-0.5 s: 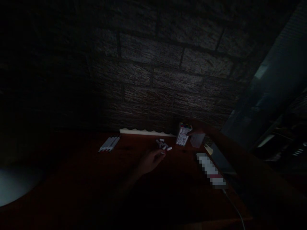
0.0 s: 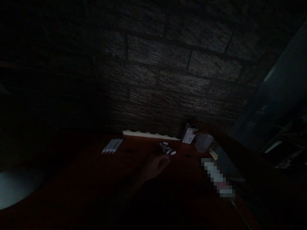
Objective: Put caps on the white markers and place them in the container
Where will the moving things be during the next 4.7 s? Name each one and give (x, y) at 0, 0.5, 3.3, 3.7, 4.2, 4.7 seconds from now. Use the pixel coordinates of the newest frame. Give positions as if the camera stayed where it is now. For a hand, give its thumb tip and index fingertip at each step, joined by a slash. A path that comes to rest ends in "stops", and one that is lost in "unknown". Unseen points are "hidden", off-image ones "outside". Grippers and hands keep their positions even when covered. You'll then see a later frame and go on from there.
clear container full of markers: (189, 134) (204, 137) stops
clear plastic container: (204, 142) (203, 141) (191, 141) stops
bunch of uncapped white markers: (112, 146) (112, 146) (117, 144) (145, 147) (140, 141) (143, 143)
white marker with teal tip: hidden hidden hidden hidden (146, 148) (156, 149)
left hand: (170, 161)/(172, 160) (170, 162)/(172, 159) (124, 145)/(115, 140) (144, 150)/(144, 142) (145, 150)/(146, 148) (157, 149)/(156, 148)
right hand: (193, 134)/(188, 123) (205, 133)/(206, 125) unknown

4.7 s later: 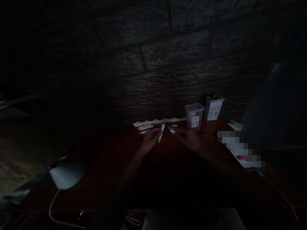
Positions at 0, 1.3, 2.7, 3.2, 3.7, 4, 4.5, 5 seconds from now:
white marker with teal tip: (162, 132) (172, 136) (191, 122) (183, 129) (193, 122) (193, 123) (185, 125) (190, 124)
left hand: (162, 132)/(163, 131) (169, 137)/(170, 134) (170, 137)/(170, 132) (170, 137)/(170, 133) (170, 136)/(169, 131) stops
right hand: (175, 134)/(172, 133) (174, 132)/(173, 131) (177, 126)/(177, 127) (173, 133)/(171, 131) (180, 125)/(179, 124) (179, 126)/(178, 124) (178, 129)/(176, 127) (176, 129)/(175, 129)

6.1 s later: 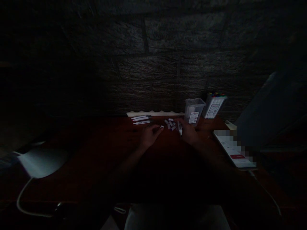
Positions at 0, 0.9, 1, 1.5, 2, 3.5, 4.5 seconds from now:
white marker with teal tip: (180, 128) (176, 129) (176, 129) (179, 126) (179, 129) (179, 122) (180, 113)
white marker cap: hidden hidden hidden hidden (164, 129) (169, 132) (173, 126)
left hand: (163, 129)/(163, 128) (153, 123)/(155, 120) (154, 123)/(155, 120) (158, 125)/(160, 122) (165, 132)/(166, 127) (171, 135)/(170, 132) (166, 130)/(167, 125)
right hand: (180, 130)/(174, 120) (176, 128)/(174, 123) (176, 128)/(174, 123) (175, 126)/(175, 121) (169, 128)/(172, 124) (169, 127)/(169, 128) (175, 122)/(175, 120)

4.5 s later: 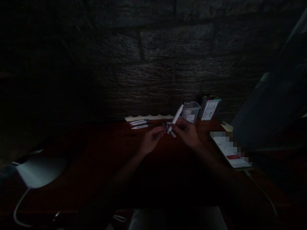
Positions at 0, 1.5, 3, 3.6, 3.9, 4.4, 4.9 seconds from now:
white marker with teal tip: (177, 116) (155, 133) (169, 131) (173, 133) (172, 129) (167, 131) (175, 136)
white cap with teal end: hidden (145, 121) (166, 121) (178, 131) (176, 122) (165, 120) (175, 127)
left hand: (164, 133)/(165, 128) (146, 122)/(147, 120) (159, 128)/(160, 126) (168, 143)/(165, 143) (168, 145)/(167, 144) (172, 147)/(169, 146) (174, 149)/(173, 149)
right hand: (172, 125)/(172, 124) (162, 144)/(157, 138) (165, 134)/(165, 140) (165, 135)/(164, 137) (164, 135)/(167, 140) (185, 115)/(174, 122) (179, 121)/(171, 132)

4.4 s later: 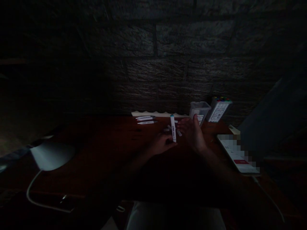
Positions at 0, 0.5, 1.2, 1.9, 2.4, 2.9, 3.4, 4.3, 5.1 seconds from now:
white marker with teal tip: (173, 128) (183, 134) (184, 135) (186, 137) (187, 133) (183, 127) (173, 135) (188, 133) (176, 129)
white cap with teal end: (172, 118) (184, 125) (185, 126) (190, 129) (191, 125) (193, 121) (165, 126) (192, 125) hidden
left hand: (177, 144)/(175, 144) (179, 147)/(177, 147) (176, 144)/(177, 145) (175, 142)/(173, 144) (176, 143)/(174, 143) (174, 137)/(174, 137) (168, 126)/(165, 132) (173, 139)/(166, 145) (172, 134)/(175, 130)
right hand: (195, 113)/(183, 120) (188, 118)/(179, 129) (188, 119)/(183, 136) (193, 117)/(188, 136) (195, 115)/(189, 132) (195, 115)/(188, 121) (172, 134)/(168, 134) (197, 115)/(193, 132) (183, 119)/(182, 127)

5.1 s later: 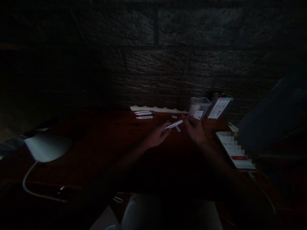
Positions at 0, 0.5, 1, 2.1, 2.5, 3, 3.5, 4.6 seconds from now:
white marker with teal tip: (175, 125) (175, 126) (180, 120) (173, 116) (195, 105) (198, 105) hidden (194, 110)
left hand: (171, 130)/(174, 126) (174, 129)/(177, 127) (164, 121)/(165, 125) (157, 115)/(155, 117) (166, 120)/(170, 125) (165, 119)/(168, 124) (158, 115)/(159, 120) (155, 128)/(159, 124)
right hand: (183, 115)/(181, 123) (181, 117)/(184, 129) unknown

